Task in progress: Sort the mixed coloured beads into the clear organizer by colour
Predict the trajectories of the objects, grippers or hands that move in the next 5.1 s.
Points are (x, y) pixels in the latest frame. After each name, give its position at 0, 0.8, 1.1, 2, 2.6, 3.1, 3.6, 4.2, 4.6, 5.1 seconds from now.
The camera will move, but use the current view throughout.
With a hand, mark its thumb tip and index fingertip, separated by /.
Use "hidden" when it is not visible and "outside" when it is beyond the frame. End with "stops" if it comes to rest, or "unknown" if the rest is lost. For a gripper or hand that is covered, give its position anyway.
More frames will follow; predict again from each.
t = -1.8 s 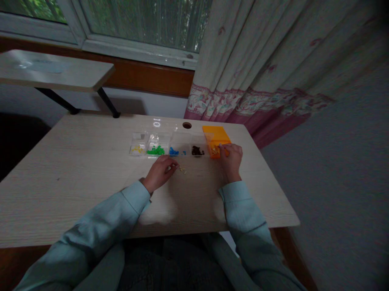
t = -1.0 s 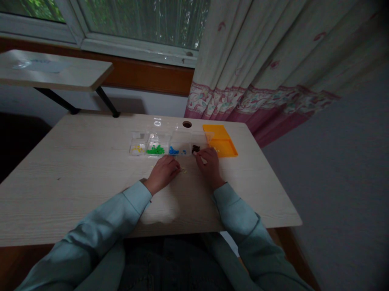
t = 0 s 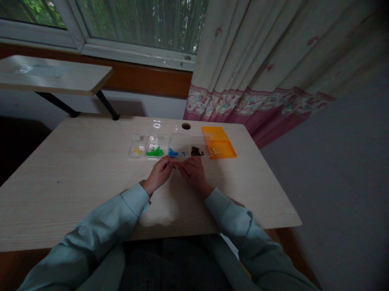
short string of pale beads: (177, 165) (181, 169) (182, 170) (182, 170) (178, 164) (178, 165) (182, 171) (182, 171) (183, 170) (178, 167)
left hand: (174, 161)/(174, 167) (172, 161)/(173, 167) (173, 162)/(175, 166) (177, 167)/(178, 167) (175, 161)/(174, 166) (175, 162)/(176, 166) (174, 165)/(177, 170) (151, 170)/(151, 166) (160, 165)/(159, 165) (176, 163)/(175, 168)
right hand: (179, 167)/(175, 165) (218, 149)/(216, 150) (218, 147)/(216, 149) (197, 155)/(194, 154) (180, 167)/(175, 164) (180, 167)/(176, 165) (218, 148)/(217, 150) (216, 146)/(214, 149) (199, 153)/(198, 155) (179, 168)/(176, 162)

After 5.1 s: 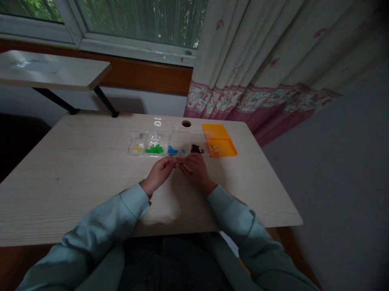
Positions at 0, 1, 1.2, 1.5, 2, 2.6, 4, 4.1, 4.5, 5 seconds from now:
left hand: (176, 161)/(175, 166) (174, 160)/(179, 162) (172, 158)/(176, 160) (172, 159)/(176, 160) (179, 170)/(181, 165) (180, 166)/(179, 166) (176, 157)/(176, 162) unknown
right hand: (179, 166)/(176, 160) (199, 149)/(198, 149) (215, 144)/(214, 145) (217, 144)/(216, 145) (203, 148)/(202, 148) (199, 150)/(198, 149) (198, 150)/(197, 151) (211, 144)/(210, 146) (220, 141)/(219, 148) (179, 162)/(176, 158)

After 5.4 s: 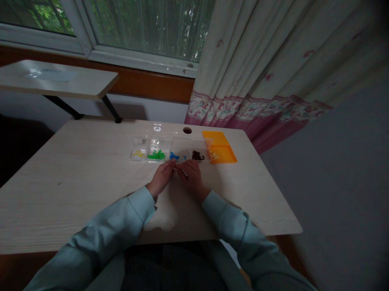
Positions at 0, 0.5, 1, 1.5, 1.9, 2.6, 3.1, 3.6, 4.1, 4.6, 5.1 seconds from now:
short string of pale beads: (181, 170) (182, 171) (184, 175) (184, 175) (185, 176) (180, 169) (185, 175) (185, 176) (186, 180) (185, 179) (181, 168)
left hand: (174, 162)/(175, 169) (176, 163)/(176, 174) (176, 163)/(175, 175) (183, 175)/(184, 171) (183, 174)/(183, 175) (177, 163)/(178, 165) (180, 164)/(182, 170) (179, 166)/(181, 171) (186, 181)/(187, 175) (185, 179)/(183, 179) (176, 164)/(177, 169)
right hand: (177, 169)/(175, 168) (186, 163)/(186, 163) (216, 152)/(216, 154) (212, 151)/(211, 151) (197, 158)/(195, 157) (180, 168)/(179, 164) (192, 159)/(191, 159) (218, 151)/(217, 153) (206, 153)/(205, 153) (199, 155)/(198, 155) (184, 168)/(179, 166)

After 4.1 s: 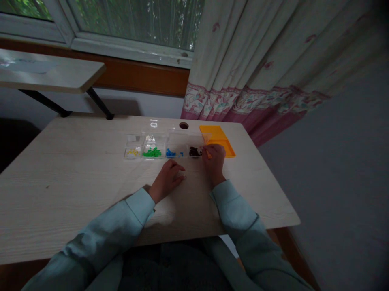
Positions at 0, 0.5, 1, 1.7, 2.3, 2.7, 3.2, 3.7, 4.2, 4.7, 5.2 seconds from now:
short string of pale beads: (184, 176) (183, 176) (178, 165) hidden hidden hidden hidden hidden hidden hidden hidden
left hand: (184, 177)/(185, 171) (183, 175)/(181, 176) (173, 160)/(174, 166) (173, 161)/(172, 171) (175, 164)/(176, 172) (139, 145)/(131, 127) (144, 155)/(133, 134) (145, 158)/(137, 142) (146, 156)/(134, 135) (160, 157)/(153, 135) (160, 164)/(157, 148)
right hand: (204, 148)/(203, 148) (197, 151)/(195, 151) (182, 165)/(176, 163) (200, 150)/(199, 155) (221, 144)/(217, 143) (202, 150)/(200, 147) (202, 150)/(199, 148) (200, 151)/(197, 149) (199, 152)/(196, 150) stops

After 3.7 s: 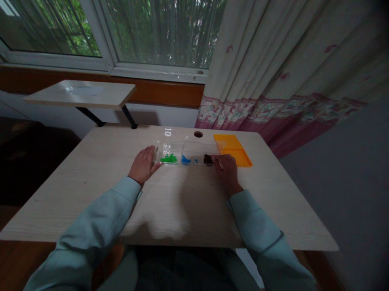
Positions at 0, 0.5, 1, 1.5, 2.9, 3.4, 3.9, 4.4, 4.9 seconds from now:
left hand: (162, 164)/(156, 148) (163, 161)/(154, 142) (176, 163)/(170, 142) (175, 170)/(173, 154) (177, 169)/(174, 155) (177, 168)/(178, 156) (175, 168)/(177, 157) (175, 168)/(178, 157) (173, 168)/(182, 158)
right hand: (214, 160)/(212, 157) (213, 160)/(210, 158) (211, 161)/(208, 159) (211, 162)/(207, 159) (196, 144)/(195, 137) (201, 157)/(197, 151) (199, 175)/(194, 168) (193, 172)/(191, 162) (193, 172)/(190, 162)

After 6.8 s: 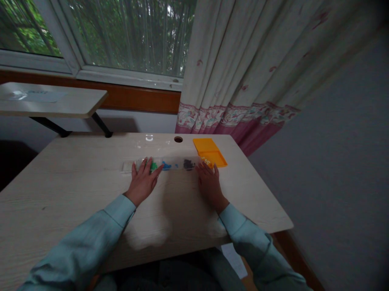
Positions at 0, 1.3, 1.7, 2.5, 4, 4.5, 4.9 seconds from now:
orange plastic case with hinged lid: (210, 153) (209, 153) (209, 154) (214, 159) stops
clear box of brown beads: (190, 164) (189, 163) (189, 163) (189, 163) (189, 163) (190, 163) (209, 154)
right hand: (201, 176)/(195, 167) (212, 146)/(213, 147) (212, 149)/(211, 147) (223, 157)/(222, 151) (209, 161)/(210, 153) (193, 168)/(192, 156) (211, 159)/(214, 147)

